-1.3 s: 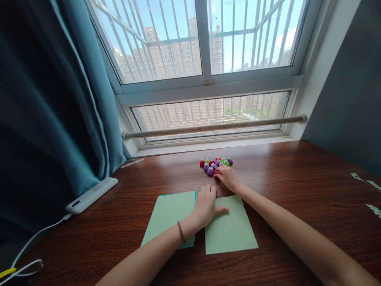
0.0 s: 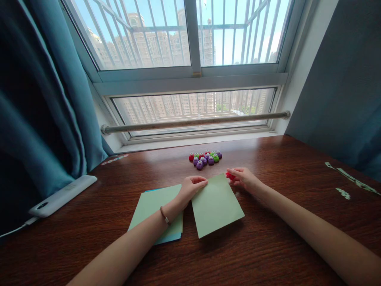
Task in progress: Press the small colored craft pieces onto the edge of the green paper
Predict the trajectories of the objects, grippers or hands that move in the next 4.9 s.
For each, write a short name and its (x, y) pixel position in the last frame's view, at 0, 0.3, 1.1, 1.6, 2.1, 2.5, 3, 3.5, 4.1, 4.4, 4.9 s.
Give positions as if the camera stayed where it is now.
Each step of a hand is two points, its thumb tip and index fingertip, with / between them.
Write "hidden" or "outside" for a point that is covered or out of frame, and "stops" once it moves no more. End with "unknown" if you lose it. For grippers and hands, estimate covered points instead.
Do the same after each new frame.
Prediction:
light green paper sheet: (216, 204) (217, 204) (216, 204) (217, 204) (216, 204) (216, 205) (216, 204) (217, 204) (217, 202) (217, 207) (212, 218)
left hand: (209, 182)/(209, 183) (209, 182)/(208, 182) (209, 182)/(208, 183) (209, 182)/(208, 183) (209, 183)/(208, 183) (210, 183)/(209, 183) (210, 183)/(208, 182) (210, 182)/(209, 182) (208, 180)/(207, 180) (205, 175)/(202, 177) (201, 176)/(196, 180)
right hand: (228, 169)/(229, 175) (226, 173)/(225, 173) (228, 167)/(228, 175) (228, 168)/(228, 175) (230, 167)/(230, 174) (230, 167)/(230, 174) (230, 166)/(229, 174) (231, 166)/(230, 174) (231, 166)/(230, 173) (235, 160)/(230, 165) (237, 164)/(230, 166)

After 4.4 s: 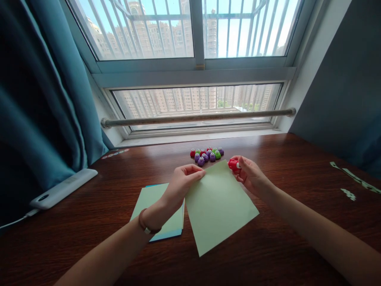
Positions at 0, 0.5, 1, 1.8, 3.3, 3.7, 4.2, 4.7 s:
light green paper sheet: (219, 205) (215, 217) (213, 216) (213, 220) stops
red craft punch: (234, 165) (236, 168) (232, 174) (228, 193) stops
left hand: (207, 173)/(204, 175) (204, 174)/(199, 178) (205, 175)/(202, 179) (209, 193)/(208, 195) unknown
right hand: (240, 158)/(233, 163) (243, 162)/(234, 163) (233, 168)/(229, 169) (220, 190)/(227, 191) (231, 194)/(230, 193) (231, 194)/(230, 193) (237, 192)/(224, 182) (239, 197)/(225, 191)

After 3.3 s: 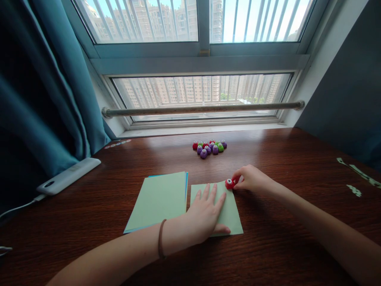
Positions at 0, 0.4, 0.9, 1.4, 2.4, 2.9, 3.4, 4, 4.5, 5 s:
light green paper sheet: (215, 209) (215, 209) (215, 209) (215, 209) (215, 209) (218, 214) (215, 216) (215, 215) (212, 218) (211, 218)
red craft punch: (229, 184) (229, 184) (231, 185) (230, 186) (229, 186) (243, 175) (246, 174) (243, 185) (243, 191) (244, 192)
right hand: (234, 186)/(233, 185) (233, 187)/(233, 185) (240, 185)/(227, 174) (242, 189)/(227, 183) (240, 190)/(225, 181) (243, 178)/(240, 171) (245, 178)/(242, 172) (236, 188)/(236, 182) (232, 194)/(232, 192) (233, 194)/(234, 193)

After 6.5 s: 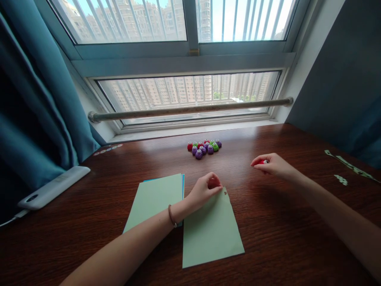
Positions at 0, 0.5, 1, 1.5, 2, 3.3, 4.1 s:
light green paper sheet: (211, 226) (210, 227) (210, 228) (209, 227) (210, 226) (211, 203) (209, 200)
red craft punch: (262, 162) (271, 150) (277, 142) (266, 141) stops
purple craft punch: (210, 149) (210, 149) (210, 149) (210, 149) (210, 149) (230, 175) (228, 177)
left hand: (223, 188)/(220, 186) (223, 192)/(225, 193) (223, 192)/(226, 194) (223, 198)/(230, 199) (226, 201)/(212, 191) (210, 174)/(213, 174) (210, 173)/(213, 172)

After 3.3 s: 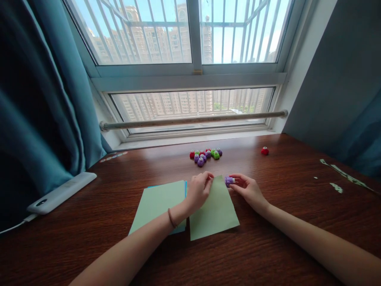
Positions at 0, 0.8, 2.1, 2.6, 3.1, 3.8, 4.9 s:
light green paper sheet: (213, 207) (210, 205) (210, 213) (210, 213) (210, 213) (210, 213) (211, 222)
purple craft punch: (230, 181) (228, 183) (223, 191) (222, 191) hidden hidden (230, 181)
left hand: (212, 180)/(214, 180) (211, 179)/(214, 179) (217, 193)/(217, 183) (217, 193)/(217, 183) (220, 199)/(230, 188) (220, 199)/(229, 189) (209, 192)/(215, 194)
right hand: (230, 185)/(230, 177) (229, 188)/(229, 180) (227, 195)/(224, 185) (226, 195)/(223, 187) (226, 198)/(224, 193) (224, 196)/(223, 194) (231, 186)/(231, 182)

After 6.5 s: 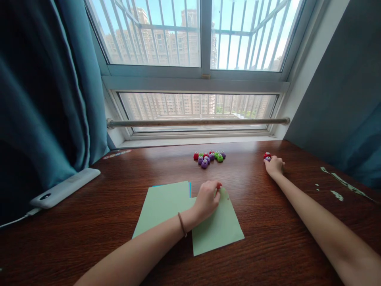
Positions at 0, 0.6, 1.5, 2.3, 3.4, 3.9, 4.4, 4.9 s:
light green paper sheet: (215, 221) (216, 223) (221, 213) (219, 210) (216, 212) stops
green craft punch: (220, 158) (220, 157) (238, 186) (237, 187) (232, 198) (231, 199) (230, 199) hidden
left hand: (217, 193)/(223, 189) (217, 194)/(223, 191) (218, 188)/(223, 188) (217, 185)/(219, 178) (217, 188)/(219, 179) (217, 189)/(219, 182) (218, 187)/(223, 175) (228, 205)/(236, 195)
right hand: (264, 159)/(270, 158) (219, 162)/(217, 158) (238, 191)/(236, 184) (237, 193)/(237, 186) (235, 203)/(231, 196) (234, 205)/(230, 198) (235, 202)/(230, 191) (235, 205)/(232, 201)

